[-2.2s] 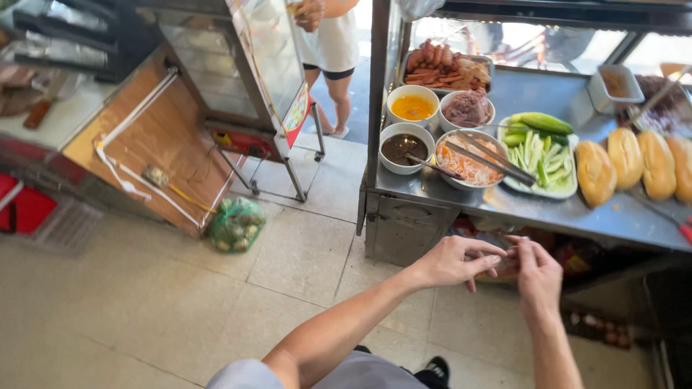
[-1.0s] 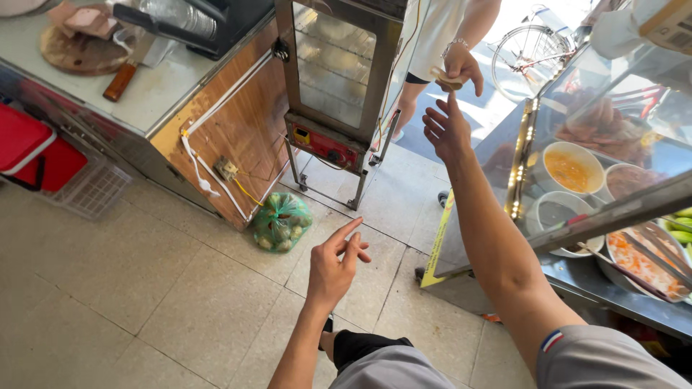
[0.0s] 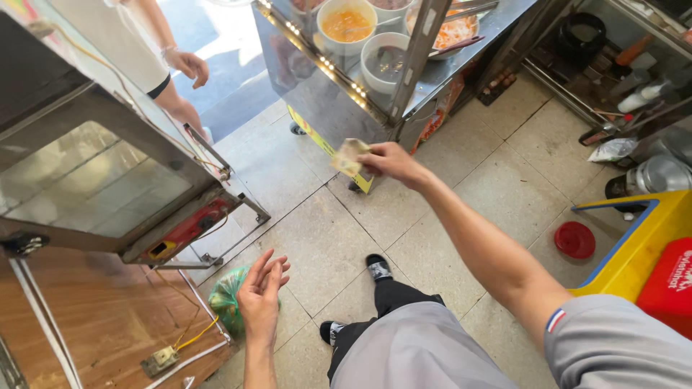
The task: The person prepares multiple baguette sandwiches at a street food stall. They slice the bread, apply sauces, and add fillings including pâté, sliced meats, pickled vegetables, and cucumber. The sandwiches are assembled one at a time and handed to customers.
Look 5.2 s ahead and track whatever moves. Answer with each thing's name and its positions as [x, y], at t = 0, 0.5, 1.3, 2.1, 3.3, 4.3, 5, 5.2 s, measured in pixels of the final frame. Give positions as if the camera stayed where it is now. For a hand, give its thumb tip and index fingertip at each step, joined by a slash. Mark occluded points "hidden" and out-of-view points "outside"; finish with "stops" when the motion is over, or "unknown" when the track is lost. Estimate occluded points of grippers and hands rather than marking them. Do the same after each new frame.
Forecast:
folded pale banknote: [350, 158] [494, 31] hidden hidden hidden hidden hidden hidden
white and orange paper sandwich sleeve: hidden outside outside [655, 36] [464, 60] [570, 24] outside outside
metal serving tongs: [463, 11] [463, 11] [463, 11] [463, 11] [463, 11] outside outside outside
left hand: [276, 266]/[271, 250] [455, 122]/[451, 114] outside outside outside outside outside outside
right hand: [359, 158]/[358, 165] [497, 39]/[493, 52] outside outside outside outside outside outside

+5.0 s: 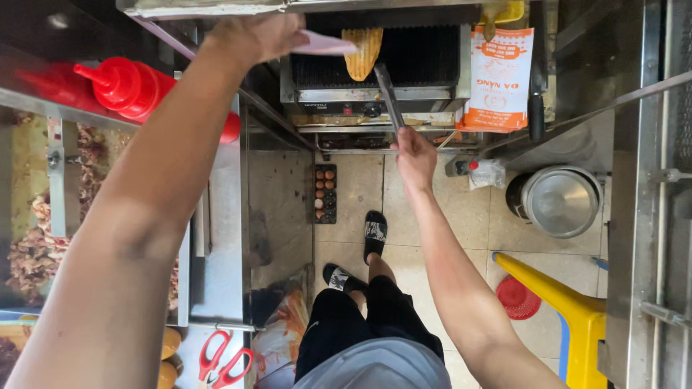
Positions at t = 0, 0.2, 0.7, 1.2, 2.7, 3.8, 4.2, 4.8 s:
white and orange paper sandwich sleeve: [322, 44] [324, 65] [328, 114] [332, 160] outside hidden hidden outside
metal serving tongs: [391, 103] [387, 82] [397, 81] [464, 242] [163, 309] hidden hidden [122, 317]
toasted baguette sandwich: [362, 52] [369, 42] [379, 64] [424, 209] outside hidden hidden hidden
sandwich press lid: [373, 15] [374, 28] [375, 60] [376, 90] hidden hidden hidden [305, 229]
left hand: [299, 50]/[289, 47] [292, 26]/[279, 25] [298, 27]/[283, 22] [330, 157]/[315, 147] outside outside outside outside
right hand: [403, 133]/[399, 132] [394, 109]/[390, 109] [398, 97]/[401, 93] [488, 269]/[480, 254] [210, 290]/[210, 269] outside unknown

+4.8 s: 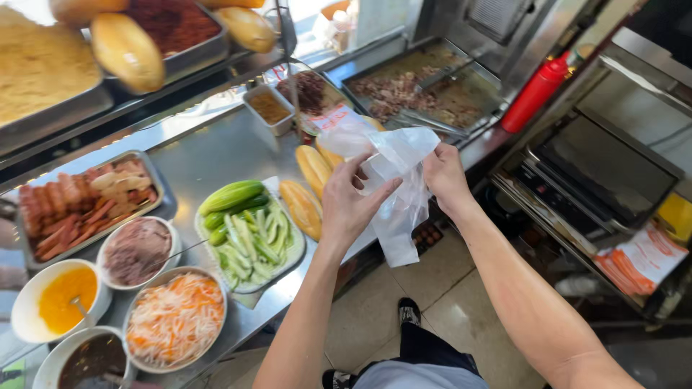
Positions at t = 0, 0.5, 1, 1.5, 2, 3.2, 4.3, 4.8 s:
white and orange paper sandwich sleeve: [339, 123] [339, 123] [339, 123] [339, 123] [339, 123] [359, 182] [364, 167] [416, 144]
toasted baguette sandwich: hidden [376, 150] [376, 150] [376, 150] hidden [390, 196] hidden hidden
clear plastic carrier bag: [391, 184] [433, 182] [476, 179] [376, 222] [343, 182] [325, 153] [361, 148] [414, 120]
left hand: [389, 183]/[366, 165] [460, 157]/[453, 155] [435, 190]/[433, 186] [360, 219]/[357, 224] [336, 161]/[330, 152] [292, 164]/[257, 153] [361, 96]/[353, 89] [382, 61]/[357, 28]
right hand: [419, 145]/[408, 153] [463, 165]/[459, 154] [443, 148]/[432, 150] [376, 223]/[367, 210] [346, 154]/[332, 117] [377, 160]/[365, 173] unknown

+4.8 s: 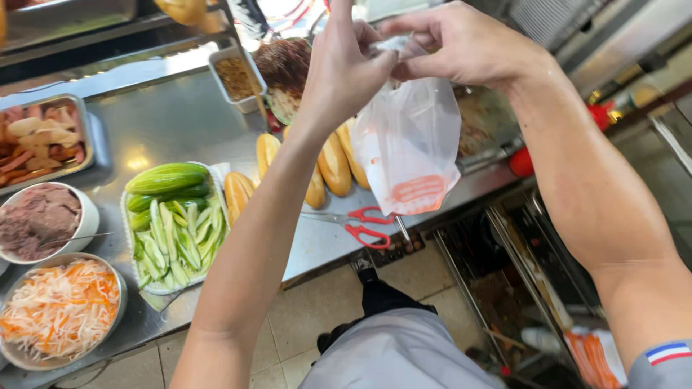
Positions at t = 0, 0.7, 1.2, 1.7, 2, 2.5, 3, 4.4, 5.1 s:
white and orange paper sandwich sleeve: [402, 173] outside outside outside outside outside hidden hidden hidden
clear plastic carrier bag: [409, 140] outside outside outside outside outside hidden hidden hidden
folded banknotes: hidden hidden outside outside outside outside [204, 172] outside hidden
metal cash drawer: [96, 359] [96, 359] [96, 359] [96, 359] [96, 359] [96, 359] [96, 359] [105, 358] [73, 383]
left hand: [385, 52]/outside outside/[239, 19] outside/[228, 1] outside/[220, 0] outside/[225, 3] outside/[229, 18] [226, 174]/[219, 163] outside outside
right hand: [395, 82]/[382, 53] outside outside outside outside outside [272, 89]/[273, 88] outside outside

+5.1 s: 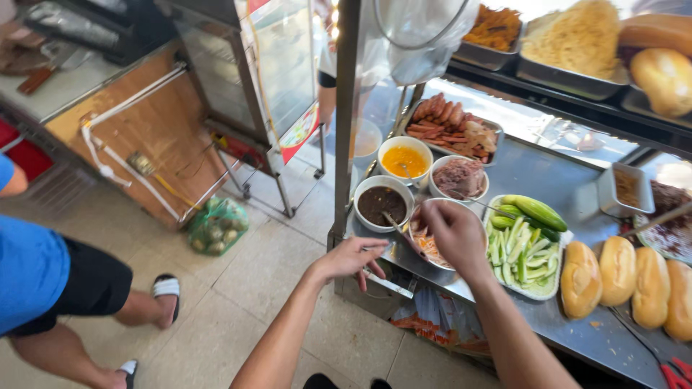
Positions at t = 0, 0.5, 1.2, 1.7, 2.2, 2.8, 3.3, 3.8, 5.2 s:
clear plastic carrier bag: hidden [471, 61] [540, 152] [293, 285] [128, 270] [85, 208] [69, 132] [42, 102] [120, 100]
glass steamer cabinet door: [214, 76] [214, 76] [214, 76] [214, 76] [214, 76] [214, 76] [214, 76] [214, 76] [213, 124]
left hand: [378, 251]/[383, 243] [414, 145]/[416, 129] [470, 176]/[482, 174] [298, 265]/[308, 257] outside/[50, 275] [84, 190]/[97, 186] [65, 108]/[64, 109] [34, 80]/[39, 84] [122, 79]/[124, 78]
right hand: [427, 208]/[421, 213] [466, 11]/[469, 6] [595, 171]/[577, 190] [288, 289]/[305, 239] [152, 216]/[159, 216] [75, 186]/[83, 186] [71, 120]/[83, 96] [136, 93]/[151, 98] [183, 181]/[204, 194]

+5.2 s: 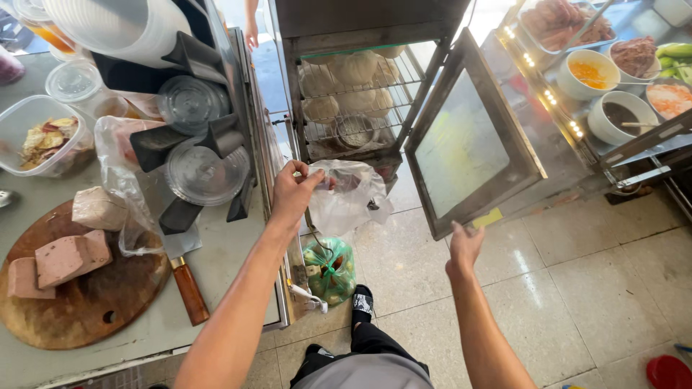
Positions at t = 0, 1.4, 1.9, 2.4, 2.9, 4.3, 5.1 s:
clear plastic carrier bag: [346, 197] [312, 250] [404, 250] [488, 261] [421, 290] [450, 178] [500, 27]
glass steamer cabinet door: [467, 140] [491, 158] [491, 158] [491, 158] [436, 142] [379, 97] [379, 97]
white steamed bun: hidden [335, 214] [376, 271] [493, 278] [421, 303] hidden [498, 60]
left hand: [320, 170]/[310, 169] [270, 199]/[257, 153] [403, 267]/[405, 200] [482, 247]/[478, 243] [417, 265]/[408, 263] [474, 129]/[463, 99] [514, 128]/[499, 126]
right hand: [448, 225]/[472, 219] [356, 217]/[337, 203] [434, 277]/[433, 266] [551, 198]/[560, 171] [432, 237]/[431, 224] [485, 144]/[461, 115] outside

